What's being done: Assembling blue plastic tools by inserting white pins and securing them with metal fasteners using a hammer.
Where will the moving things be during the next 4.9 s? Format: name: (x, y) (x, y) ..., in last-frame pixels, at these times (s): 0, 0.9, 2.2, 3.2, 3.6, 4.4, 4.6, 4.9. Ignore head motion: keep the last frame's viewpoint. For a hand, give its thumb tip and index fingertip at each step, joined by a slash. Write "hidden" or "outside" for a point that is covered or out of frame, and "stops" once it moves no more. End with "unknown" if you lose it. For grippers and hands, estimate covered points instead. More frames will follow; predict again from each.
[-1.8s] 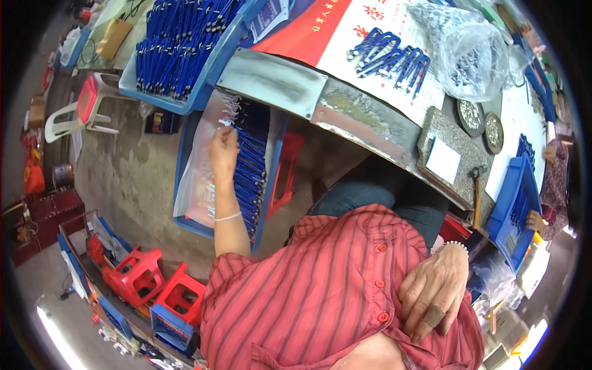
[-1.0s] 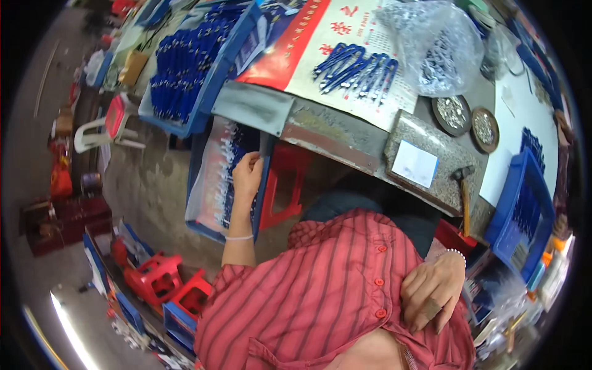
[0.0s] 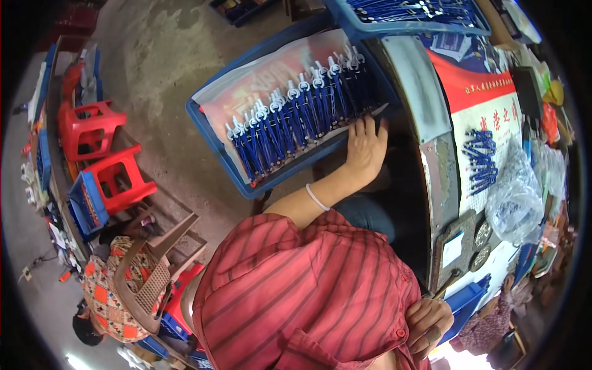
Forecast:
blue plastic compass body: hidden hidden (482, 137) (454, 247) (456, 229) (442, 239) (442, 260) (442, 273)
white plastic compass head: hidden hidden hidden hidden hidden (505, 239) (467, 262) (461, 270)
left hand: (379, 134)/(380, 120) (363, 152)/(366, 124) (480, 134)/(486, 132) (457, 255)/(458, 251) (462, 232)/(460, 227) (451, 237)/(451, 233) (451, 258)/(449, 256) (450, 275)/(449, 269)
right hand: (421, 358)/(414, 350) (411, 356)/(404, 345) (423, 307)/(422, 296) (438, 260)/(431, 256) (490, 253)/(490, 249) (502, 242)/(508, 235) (473, 262)/(474, 251) (472, 268)/(467, 260)

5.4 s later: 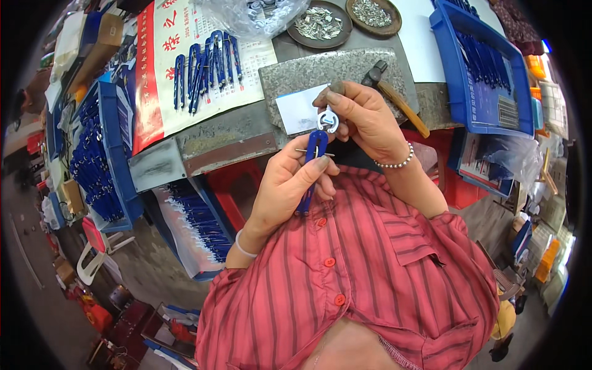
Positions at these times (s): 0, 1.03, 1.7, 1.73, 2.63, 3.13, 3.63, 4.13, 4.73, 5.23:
blue plastic compass body: (311, 170) (310, 166) (307, 168) (308, 168) (306, 165) (307, 159) (290, 157) (286, 152) (288, 156) (302, 158)
white plastic compass head: (327, 120) (320, 125) (318, 129) (317, 131) (314, 124) (317, 117) (295, 114) (291, 112) (291, 115) (308, 118)
small metal fastener: hidden hidden hidden hidden hidden hidden hidden hidden (302, 130) (317, 128)
left hand: (321, 159)/(328, 139) (317, 157)/(324, 135) (316, 160)/(321, 133) (316, 161)/(322, 134) (313, 153)/(321, 132) (316, 147)/(322, 127) (297, 144)/(300, 120) (290, 142)/(292, 117) (293, 145)/(292, 120) (310, 147)/(307, 121)
right hand: (331, 94)/(318, 104) (329, 103)/(318, 109) (323, 104)/(316, 113) (321, 106)/(314, 115) (321, 98)/(309, 113) (322, 94)/(310, 108) (329, 22)/(331, 15) (325, 12)/(331, 8) (317, 125)/(306, 104) (329, 126)/(323, 117)

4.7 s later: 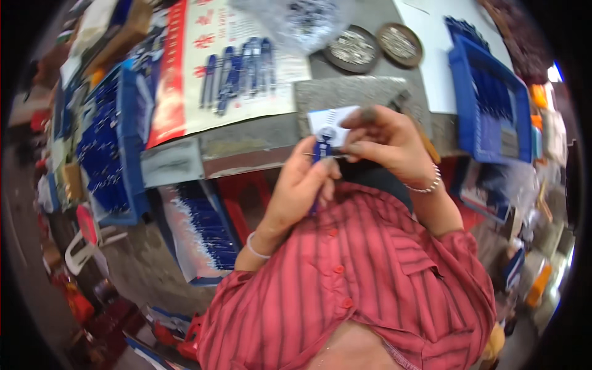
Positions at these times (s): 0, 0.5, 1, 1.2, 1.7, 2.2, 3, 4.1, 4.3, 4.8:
blue plastic compass body: (318, 170) (332, 174) (333, 169) (335, 165) (333, 165) (339, 164) (350, 168) (327, 169) stops
white plastic compass head: (327, 133) (342, 137) (342, 136) (342, 133) (341, 133) (348, 136) (361, 144) (336, 128) (332, 125) (330, 123)
small metal fastener: (340, 148) (353, 148) (353, 143) (347, 141) (341, 141) hidden hidden hidden hidden hidden
left hand: (326, 161)/(325, 138) (342, 164)/(339, 141) (343, 163)/(340, 140) (343, 164)/(339, 140) (343, 164)/(338, 140) (346, 168)/(340, 139) (356, 174)/(359, 154) (337, 158)/(341, 135) (334, 155)/(335, 131) (334, 155)/(335, 127)
right hand: (355, 146)/(346, 125) (364, 148)/(359, 139) (359, 141)/(360, 136) (353, 143)/(355, 138) (348, 145)/(351, 139) (352, 148)/(357, 124) (361, 152)/(345, 139) (364, 49)/(368, 43) (362, 44)/(363, 41) (366, 40)/(368, 36)

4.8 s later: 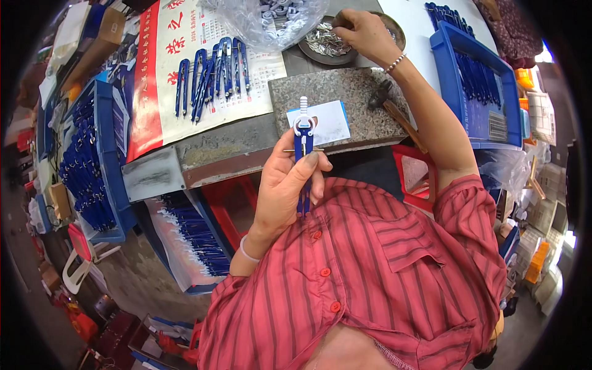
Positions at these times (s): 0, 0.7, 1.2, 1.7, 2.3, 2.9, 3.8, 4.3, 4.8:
blue plastic compass body: (303, 166) (305, 169) (308, 171) (309, 168) (313, 166) (316, 165) (328, 168) (325, 174) (313, 176)
white plastic compass head: (303, 121) (307, 126) (310, 127) (312, 125) (317, 126) (321, 127) (338, 135) (333, 137) (315, 135)
small metal fastener: hidden (334, 139) (333, 133) (323, 145) (325, 138) (327, 138) hidden hidden hidden
right hand: (337, 29)/(340, 25) (340, 142)/(334, 127) (342, 124)/(336, 126) (333, 143)/(331, 134) (334, 144)/(329, 132) (336, 141)/(333, 129) (339, 147)/(331, 117) (347, 139)/(340, 124) (406, 127)/(407, 111)

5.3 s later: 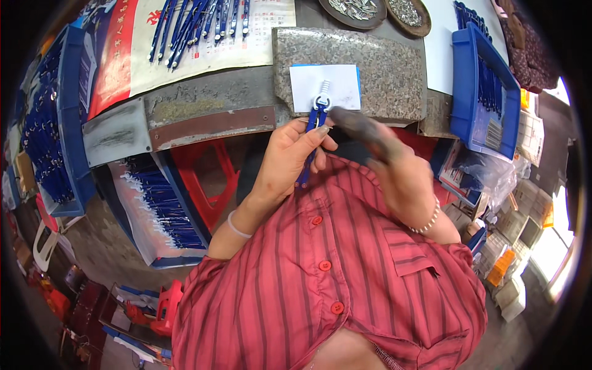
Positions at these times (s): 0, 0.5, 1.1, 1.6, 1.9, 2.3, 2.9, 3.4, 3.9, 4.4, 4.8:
blue plastic compass body: (312, 143) (311, 143) (307, 144) (311, 140) (310, 142) (308, 145) (312, 139) (309, 142) (311, 141) (336, 136) (340, 127)
white plastic compass head: (322, 101) (321, 101) (318, 102) (320, 96) (321, 101) (320, 100) (324, 98) (319, 99) (322, 98) (341, 81) (340, 67)
wooden-handled hammer: (375, 139) (375, 130) (354, 134) (355, 121) (385, 131) (343, 130) (372, 115) (373, 120) (376, 117) (416, 102) (416, 102)
left hand: (320, 127)/(328, 128) (320, 126)/(329, 128) (319, 128)/(329, 126) (321, 125)/(331, 124) (320, 129)/(328, 132) (319, 131)/(326, 135) (322, 127)/(332, 125) (320, 126)/(329, 124) (322, 125)/(332, 123) (342, 122)/(355, 110) (343, 132)/(349, 116)
right hand: (364, 160)/(363, 119) (379, 159)/(371, 123) (363, 150)/(356, 111) (359, 146)/(354, 106) (366, 153)/(366, 108) (351, 151)/(345, 109) (370, 136)/(370, 99) (371, 139)/(375, 99) (374, 137)/(376, 99) (350, 162)/(349, 149) (343, 154)/(337, 141)

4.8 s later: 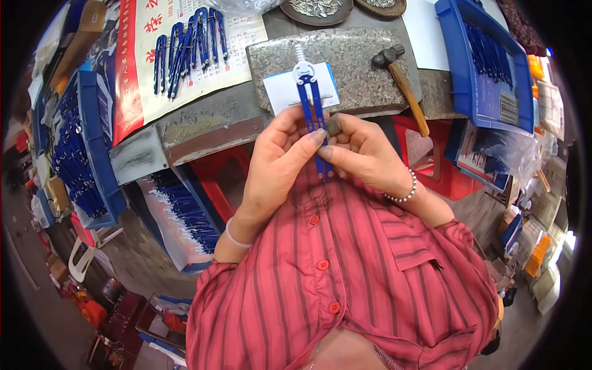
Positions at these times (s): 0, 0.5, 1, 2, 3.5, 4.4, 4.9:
blue plastic compass body: (315, 125) (312, 135) (310, 139) (304, 152) (278, 157) (292, 171) (243, 180)
white plastic compass head: (303, 69) (303, 83) (298, 88) (289, 102) (251, 118) (263, 129) (213, 147)
left hand: (316, 130)/(323, 113) (315, 107)/(313, 117) (306, 99)/(315, 111) (307, 169)/(305, 151) (273, 162)/(289, 135) (276, 166)/(291, 148) (233, 176)/(236, 175)
right hand: (323, 151)/(318, 139) (319, 166)/(314, 154) (318, 172)/(316, 161) (314, 185)/(320, 179) (306, 175)/(304, 161) (300, 174)/(297, 180) (278, 202)/(276, 189)

